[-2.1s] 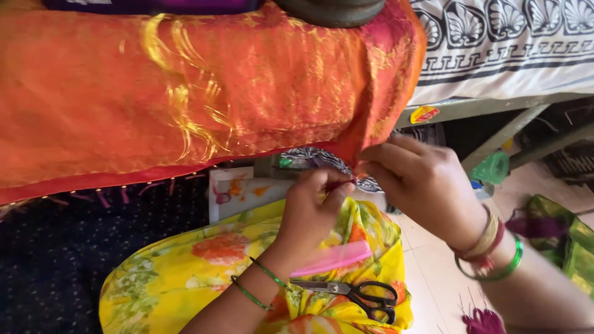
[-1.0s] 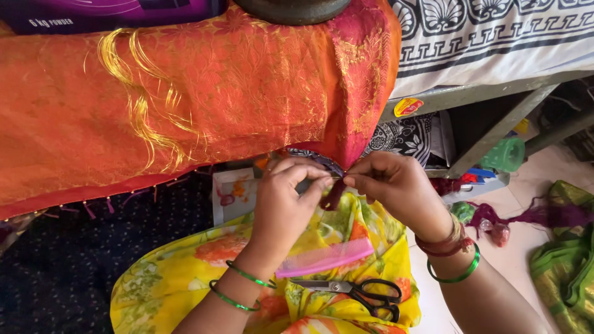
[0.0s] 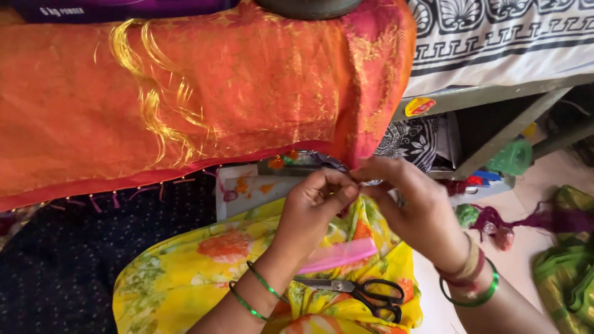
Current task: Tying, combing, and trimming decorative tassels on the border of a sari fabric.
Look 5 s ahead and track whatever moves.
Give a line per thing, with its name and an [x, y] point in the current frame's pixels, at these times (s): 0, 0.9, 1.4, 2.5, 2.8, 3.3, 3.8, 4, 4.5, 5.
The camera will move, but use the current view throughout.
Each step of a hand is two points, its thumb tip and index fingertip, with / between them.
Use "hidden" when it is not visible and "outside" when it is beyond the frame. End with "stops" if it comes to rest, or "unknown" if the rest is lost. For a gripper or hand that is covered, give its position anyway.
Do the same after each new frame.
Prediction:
magenta thread bundle with needle: [343, 202] [343, 201] [348, 193] [347, 199] [344, 203] [339, 201] [331, 189] [328, 194] [340, 198] [355, 203]
short gold thread strand: hidden [357, 179] hidden hidden [350, 180] [345, 177] hidden hidden hidden hidden
left hand: [353, 191]/[350, 190] [346, 196]/[343, 199] [348, 208]/[350, 203] [338, 191]/[350, 168] [334, 194]/[341, 182] [326, 168]/[320, 173] [354, 181]/[355, 178] [356, 187]/[356, 183] [339, 189]/[340, 187] [360, 196]/[356, 194]
right hand: [371, 183]/[368, 170] [375, 181]/[375, 173] [369, 172]/[363, 166] [365, 193]/[368, 186] [366, 192]/[365, 183] [379, 193]/[356, 182] [368, 195]/[367, 188] [375, 181]/[371, 173] [361, 192]/[348, 175] [372, 202]/[369, 185]

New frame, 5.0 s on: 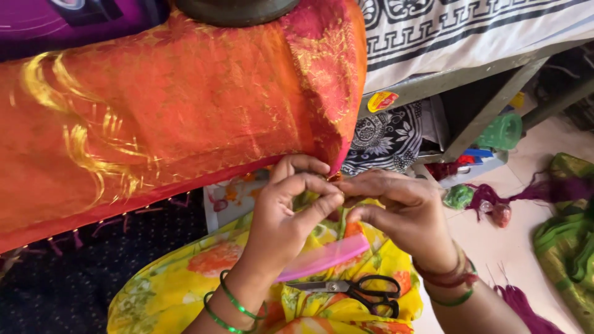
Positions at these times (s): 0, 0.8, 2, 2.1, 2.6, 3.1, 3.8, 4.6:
black-handled scissors: [347, 287] [347, 287] [347, 287] [347, 287] [347, 287] [342, 289] [415, 260] [402, 227]
magenta thread bundle with needle: [332, 206] [318, 193] [318, 193] [318, 193] [318, 193] [306, 165] [320, 183] [315, 176]
yellow and red sticker: [381, 101] [381, 101] [456, 101] [495, 93] [502, 76] stops
short gold thread strand: hidden [323, 175] [318, 182] [322, 182] [320, 181] [323, 175] [320, 163] hidden
left hand: [336, 198]/[332, 196] [311, 190]/[309, 193] [312, 199]/[312, 199] [313, 201]/[313, 199] [318, 200]/[317, 197] [310, 187]/[308, 188] [318, 174]/[314, 173] [305, 152]/[305, 151]
right hand: [350, 203]/[345, 186] [351, 195]/[352, 194] [460, 100]/[463, 101] [495, 93]/[498, 94] [486, 115]/[489, 117] [381, 299]/[369, 282] [439, 305]/[443, 296] [429, 271]/[442, 262]

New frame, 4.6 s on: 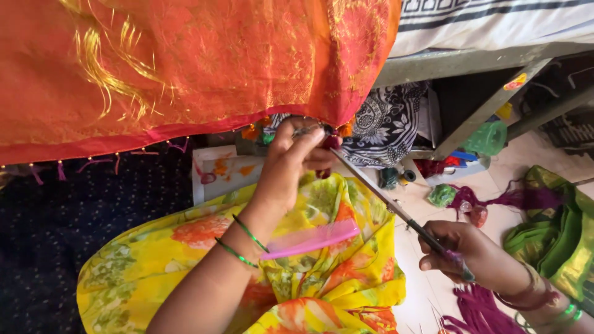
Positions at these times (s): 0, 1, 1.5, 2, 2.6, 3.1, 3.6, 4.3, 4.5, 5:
black-handled scissors: [405, 217] [378, 153] [389, 194] [354, 268] stops
pink plastic comb: [310, 239] [310, 239] [310, 239] [310, 239] [310, 239] [310, 239] [310, 239] [281, 247] [289, 242] [440, 219]
magenta thread bundle with needle: [326, 160] [318, 148] [304, 160] [277, 241] [263, 185] [281, 185] [327, 190] [266, 224] [280, 202] [439, 200]
left hand: [318, 135]/[318, 134] [317, 146]/[325, 146] [302, 159]/[309, 162] [268, 268]/[278, 274] [219, 197]/[222, 192] [251, 215]/[246, 201] [244, 234]/[241, 231] [244, 216]/[249, 203] [275, 185]/[279, 178] [397, 192]/[404, 185]
right hand: [421, 265]/[433, 258] [392, 202]/[410, 174] [414, 238]/[416, 214] [361, 269]/[352, 262] [309, 168]/[299, 159] [290, 188]/[288, 181] [398, 158]/[400, 160] [307, 247]/[294, 227] [315, 255]/[307, 229] [436, 239]/[445, 236]

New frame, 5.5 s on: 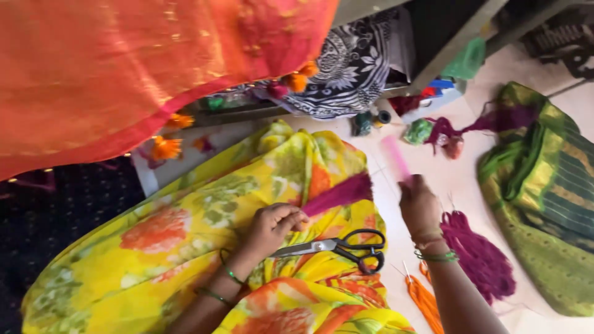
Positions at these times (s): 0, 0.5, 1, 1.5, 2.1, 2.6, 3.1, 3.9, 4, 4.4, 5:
pink plastic comb: [397, 160] [337, 177] [366, 160] [319, 201] [322, 197] [305, 254] stops
magenta thread bundle with needle: [339, 195] [322, 198] [317, 200] [311, 196] [183, 206] [272, 206] [369, 165] [381, 172] [376, 171] [338, 177] [276, 169]
left hand: [295, 213]/[300, 215] [289, 239]/[295, 235] [272, 238]/[279, 234] [269, 236]/[275, 234] [142, 207]/[143, 199] [283, 221]/[277, 202] [264, 184]/[257, 174] [261, 92]/[273, 82] [242, 89]/[268, 101] [251, 113]/[258, 106] [259, 134]/[261, 136]
right hand: [395, 185]/[401, 182] [363, 193]/[365, 183] [370, 188]/[373, 179] [359, 205]/[356, 196] [357, 204]/[350, 187] [285, 214]/[277, 204] [563, 116]/[520, 130] [419, 143]/[415, 136] [410, 145]/[406, 139] [362, 161]/[353, 155] [308, 149]/[287, 135]

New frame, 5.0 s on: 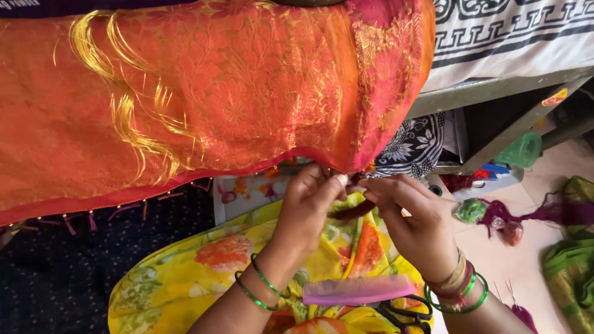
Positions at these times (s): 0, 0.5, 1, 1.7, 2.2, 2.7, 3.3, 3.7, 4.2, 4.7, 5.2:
magenta thread bundle with needle: [355, 209] [367, 183] hidden hidden hidden hidden [365, 192] [374, 195] [390, 204] [380, 190] [394, 175]
left hand: [340, 179]/[341, 180] [351, 199]/[352, 194] [352, 200]/[353, 196] [352, 201]/[352, 197] [352, 201]/[353, 199] [351, 201]/[353, 200] [352, 203]/[352, 201] [357, 199]/[355, 197] [370, 191]/[385, 193] [371, 184]/[383, 187] [375, 189]/[382, 193]
right hand: [383, 198]/[370, 184] [388, 192]/[374, 178] [387, 185]/[371, 175] [383, 182]/[370, 173] [383, 185]/[369, 174] [384, 185]/[370, 175] [378, 192]/[373, 183] [401, 195]/[393, 190] [411, 190]/[406, 185] [402, 183]/[409, 189] [441, 148]/[455, 148]

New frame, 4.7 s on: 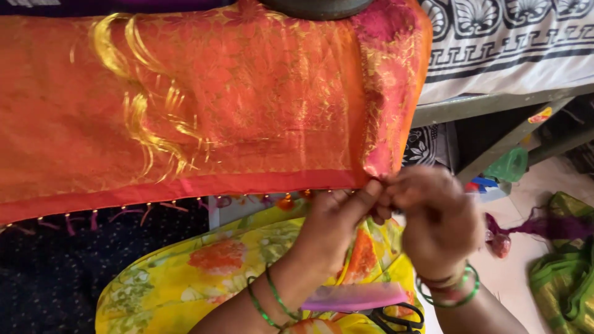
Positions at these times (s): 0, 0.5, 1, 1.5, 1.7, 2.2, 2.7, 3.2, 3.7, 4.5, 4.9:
magenta thread bundle with needle: [384, 195] [396, 182] [482, 154] [449, 230] [439, 256] [347, 219] [351, 231] [352, 217] [352, 211] [367, 224] [367, 222]
left hand: [374, 190]/[384, 194] [377, 196]/[384, 200] [371, 203]/[376, 215] [363, 213]/[367, 211] [361, 212]/[363, 201] [346, 206]/[357, 213] [339, 207]/[339, 199] [354, 197]/[360, 201] [350, 198]/[343, 190] [357, 189]/[365, 191] [338, 209]/[345, 191]
right hand: [405, 189]/[411, 195] [442, 157]/[456, 157] [590, 120]/[572, 115] unknown

